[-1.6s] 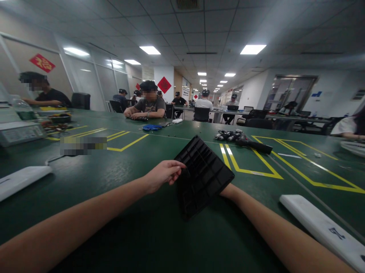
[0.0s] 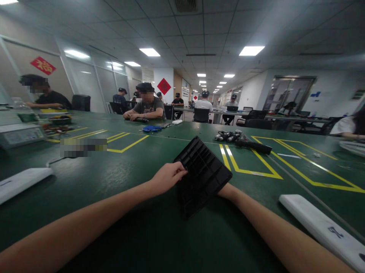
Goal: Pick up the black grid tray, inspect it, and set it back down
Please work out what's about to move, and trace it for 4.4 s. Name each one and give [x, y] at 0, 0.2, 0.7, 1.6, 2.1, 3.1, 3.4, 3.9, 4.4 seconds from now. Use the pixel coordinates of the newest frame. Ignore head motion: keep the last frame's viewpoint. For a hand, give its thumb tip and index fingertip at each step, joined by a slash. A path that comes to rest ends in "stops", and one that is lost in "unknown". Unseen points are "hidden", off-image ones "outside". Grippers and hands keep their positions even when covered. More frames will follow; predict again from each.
black grid tray: [201, 176] [202, 176] [202, 176] [172, 151] [156, 149] [155, 151] [155, 151] [156, 148] [158, 149]
small black handle-shaped part: hidden hidden hidden [220, 160] [235, 161] stops
left hand: [186, 172]/[183, 176] [186, 172]/[183, 176] [180, 170]/[181, 169] [168, 160]/[165, 156] [159, 146]/[158, 148] [181, 168]/[182, 168] [172, 163]/[173, 166] [164, 146]/[157, 147] [163, 151]/[158, 150]
right hand: [199, 180]/[191, 167] [199, 180]/[191, 166] [198, 181]/[189, 167] [221, 164]/[216, 153] [234, 161]/[235, 153] [237, 164]/[237, 161] stops

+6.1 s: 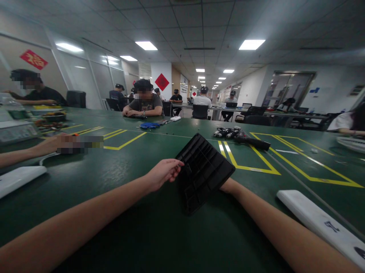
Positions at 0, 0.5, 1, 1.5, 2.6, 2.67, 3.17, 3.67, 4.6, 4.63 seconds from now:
black grid tray: [204, 172] [202, 172] [201, 172] [202, 172] [202, 172] [202, 172] [167, 141] [148, 144] stops
small black handle-shaped part: hidden hidden hidden hidden hidden hidden [220, 153] [237, 156] stops
left hand: [182, 163]/[182, 167] [184, 172]/[186, 173] [187, 164]/[183, 170] [187, 169]/[186, 171] [190, 171]/[186, 162] [191, 175]/[187, 164] [164, 145]/[157, 147] [151, 140]/[150, 141] [207, 202]/[213, 187] [207, 200]/[212, 187]

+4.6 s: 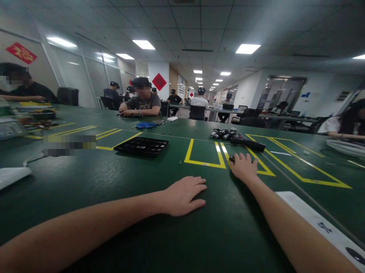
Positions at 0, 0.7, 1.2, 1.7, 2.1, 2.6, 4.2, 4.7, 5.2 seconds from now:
black grid tray: [142, 146] [142, 146] [144, 146] [143, 145] [180, 155] [195, 174] stops
small black handle-shaped part: [233, 159] [233, 161] [233, 160] [234, 160] [201, 162] hidden hidden hidden hidden
left hand: [205, 205]/[210, 191] [175, 157]/[178, 157] [146, 144]/[138, 146] [146, 147]/[140, 149] [174, 158]/[169, 157] [184, 177]/[179, 170] [180, 172]/[178, 170] [180, 169]/[176, 174] [180, 173]/[178, 173]
right hand: [231, 160]/[233, 154] [232, 162]/[233, 159] [232, 161]/[233, 159] [235, 162]/[238, 155] [197, 165]/[195, 156] [191, 178]/[183, 167] unknown

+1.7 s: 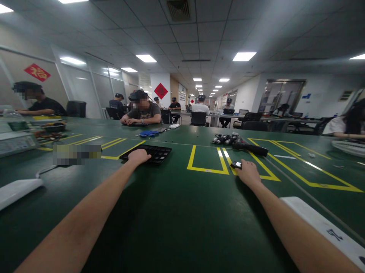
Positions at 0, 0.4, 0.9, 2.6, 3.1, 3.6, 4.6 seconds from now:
black grid tray: [148, 154] [183, 163] [197, 182] stops
small black handle-shaped part: [237, 165] [204, 169] hidden hidden hidden hidden hidden
left hand: [151, 156]/[145, 158] [177, 166]/[173, 165] [187, 184]/[183, 178] [183, 179]/[181, 178] [183, 177]/[180, 181] [184, 181]/[181, 181] [179, 176]/[177, 176]
right hand: [237, 168]/[241, 161] [199, 172]/[197, 163] [194, 185]/[186, 175] unknown

